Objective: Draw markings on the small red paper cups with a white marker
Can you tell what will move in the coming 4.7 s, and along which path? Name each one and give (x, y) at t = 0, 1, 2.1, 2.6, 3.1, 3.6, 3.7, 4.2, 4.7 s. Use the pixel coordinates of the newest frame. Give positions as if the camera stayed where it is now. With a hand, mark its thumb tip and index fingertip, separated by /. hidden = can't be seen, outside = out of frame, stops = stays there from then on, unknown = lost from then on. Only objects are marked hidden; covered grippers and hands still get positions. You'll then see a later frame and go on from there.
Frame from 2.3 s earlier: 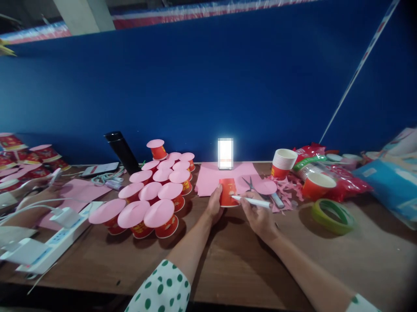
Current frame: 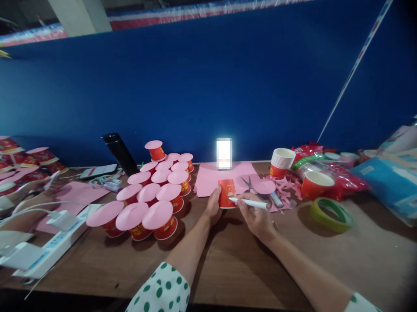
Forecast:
white marker: (249, 203) (253, 199) (253, 198) (253, 199) (259, 195) (257, 200) (257, 201) (252, 201) (245, 202)
left hand: (223, 185)/(230, 188) (219, 184)/(228, 184) (218, 183)/(228, 185) (217, 184)/(227, 186) stops
right hand: (240, 200)/(237, 201) (245, 196)/(242, 200) (245, 196)/(243, 199) (245, 196)/(244, 202) (251, 191)/(249, 199) (248, 198)/(245, 192) (248, 199)/(246, 193) (245, 199)/(242, 190) (241, 199)/(237, 189)

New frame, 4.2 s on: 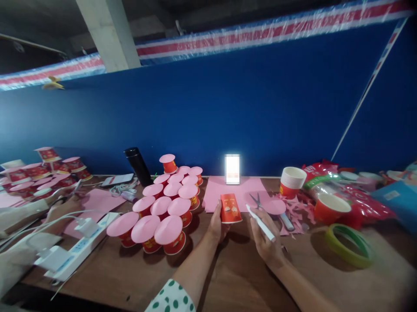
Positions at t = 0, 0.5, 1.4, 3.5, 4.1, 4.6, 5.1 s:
white marker: (261, 224) (253, 222) (249, 224) hidden (247, 224) stops
right hand: (254, 220)/(250, 211) (249, 219)/(245, 208) (246, 222)/(241, 209) unknown

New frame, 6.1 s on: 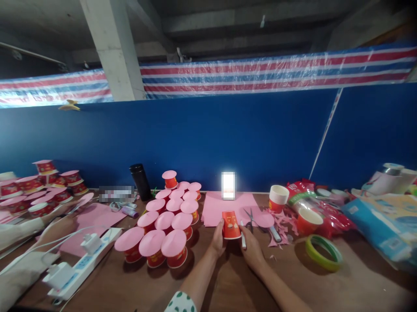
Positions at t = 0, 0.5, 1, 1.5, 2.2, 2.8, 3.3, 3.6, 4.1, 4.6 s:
red paper cup: (231, 225) (231, 225) (232, 224) (232, 224) (233, 224) (233, 223) (232, 221) (232, 221) (231, 221) (227, 216)
white marker: (244, 239) (244, 239) (244, 239) (244, 240) (245, 240) (245, 240) (245, 240) (244, 240) (246, 237) (252, 234)
right hand: (242, 240)/(237, 226) (240, 238)/(236, 224) (241, 237)/(236, 223) (240, 236)/(237, 223) (240, 238)/(237, 223) (241, 237)/(237, 223) (242, 239)/(238, 224) (242, 238)/(237, 224) (242, 232)/(238, 224) (245, 227)/(240, 226)

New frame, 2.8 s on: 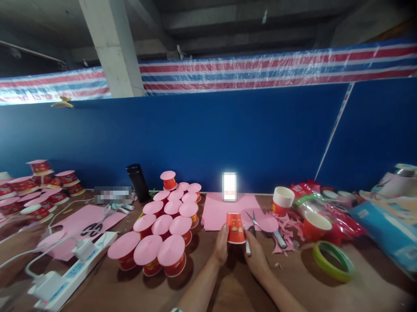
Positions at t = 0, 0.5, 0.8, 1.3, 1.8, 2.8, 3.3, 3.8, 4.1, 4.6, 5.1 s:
red paper cup: (235, 228) (235, 227) (234, 226) (233, 226) (229, 220) hidden (231, 215) stops
white marker: (248, 246) (248, 246) (247, 246) (249, 244) (255, 241) (261, 257) (263, 243) (264, 233) (264, 229) (251, 235) (249, 234)
right hand: (244, 243)/(239, 228) (244, 244)/(240, 228) (244, 243)/(240, 228) (245, 238)/(240, 228) (248, 233)/(243, 231) (254, 268)/(240, 262) unknown

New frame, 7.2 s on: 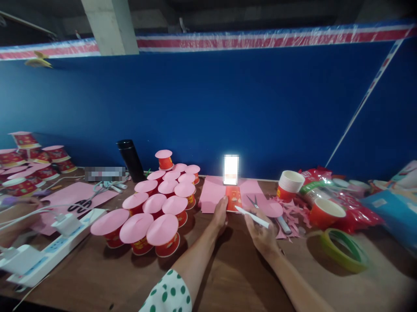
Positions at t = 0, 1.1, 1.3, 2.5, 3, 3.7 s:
white marker: (253, 218) (256, 216) (261, 213) (258, 215) (256, 215) (254, 216)
right hand: (247, 215)/(244, 212) (250, 213)/(247, 210) (254, 208)/(251, 210) (255, 211)/(249, 209) (253, 212)/(250, 204) (251, 215)/(248, 208)

